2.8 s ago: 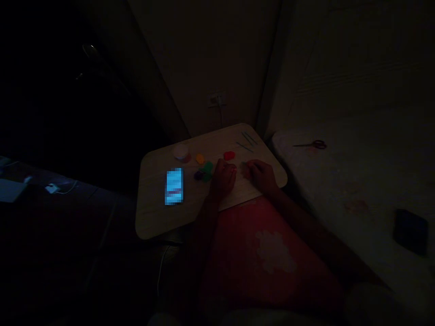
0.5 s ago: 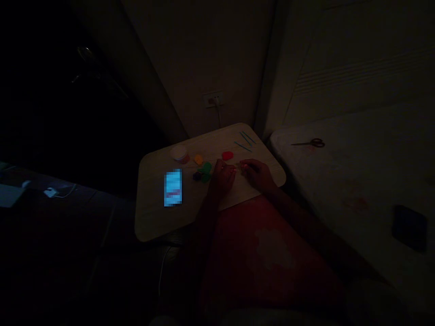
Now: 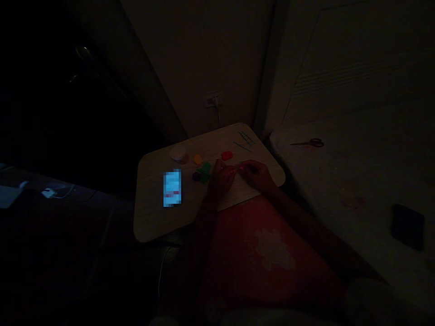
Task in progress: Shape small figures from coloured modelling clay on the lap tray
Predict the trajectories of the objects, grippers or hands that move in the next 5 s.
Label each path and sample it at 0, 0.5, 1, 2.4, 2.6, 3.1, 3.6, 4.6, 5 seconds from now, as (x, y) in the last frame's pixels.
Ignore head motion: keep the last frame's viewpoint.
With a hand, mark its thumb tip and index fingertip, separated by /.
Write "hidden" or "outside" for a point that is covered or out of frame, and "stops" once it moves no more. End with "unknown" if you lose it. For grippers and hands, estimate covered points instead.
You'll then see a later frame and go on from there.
left hand: (235, 172)/(235, 170) (236, 173)/(237, 170) (237, 173)/(238, 171) (234, 173)/(236, 171) (235, 174)/(236, 172) (237, 172)/(236, 171) (237, 172)/(236, 170) (225, 172)/(228, 168) (225, 172)/(227, 166)

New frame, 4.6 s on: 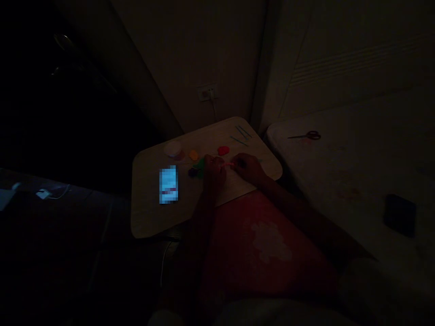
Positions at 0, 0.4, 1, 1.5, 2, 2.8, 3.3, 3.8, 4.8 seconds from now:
left hand: (222, 167)/(225, 163) (222, 168)/(223, 161) (223, 160)/(225, 157) (231, 167)/(233, 172) (225, 163)/(227, 170) (227, 163)/(227, 171) (226, 163)/(228, 171) (232, 166)/(232, 164) (234, 168)/(231, 168)
right hand: (232, 166)/(233, 165) (232, 166)/(233, 163) (229, 170)/(230, 159) (232, 171)/(228, 168) (241, 157)/(241, 163) (240, 158)/(237, 158) (242, 157)/(243, 163) (236, 164)/(237, 173) (232, 170)/(229, 166)

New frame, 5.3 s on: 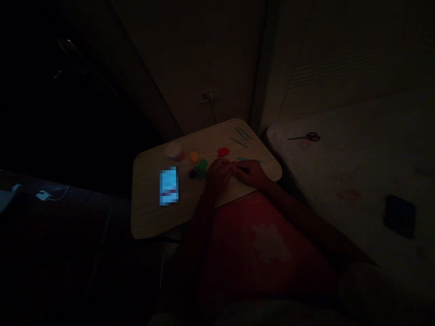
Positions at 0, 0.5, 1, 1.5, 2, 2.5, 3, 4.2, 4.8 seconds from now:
right hand: (233, 171)/(231, 172) (235, 168)/(234, 172) (235, 170)/(236, 174) (235, 169)/(237, 171) (234, 172)/(234, 173) (238, 163)/(238, 170) (238, 162)/(236, 165) (240, 163)/(238, 163) (240, 163)/(244, 168)

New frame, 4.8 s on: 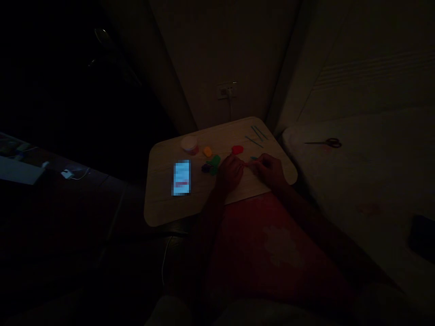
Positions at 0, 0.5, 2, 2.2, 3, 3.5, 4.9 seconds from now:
right hand: (254, 161)/(257, 167) (256, 160)/(251, 157) (257, 157)/(251, 161) (256, 159)/(250, 157) (254, 160)/(255, 164) (256, 158)/(258, 167) (256, 159)/(254, 164)

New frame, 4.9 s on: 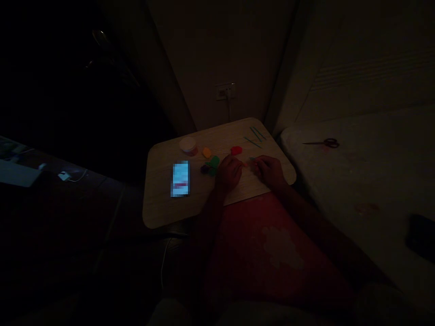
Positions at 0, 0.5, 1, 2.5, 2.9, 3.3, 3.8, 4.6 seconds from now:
thin strip of red modelling clay: (243, 165) (244, 165) (243, 164) (234, 162) (233, 165) (232, 165) (235, 165) (235, 168)
left hand: (241, 166)/(244, 167) (242, 166)/(244, 167) (241, 166)/(244, 167) (232, 154)/(230, 157) (233, 154)/(234, 160) (232, 155)/(232, 161) (240, 160)/(236, 159) (240, 160)/(236, 160)

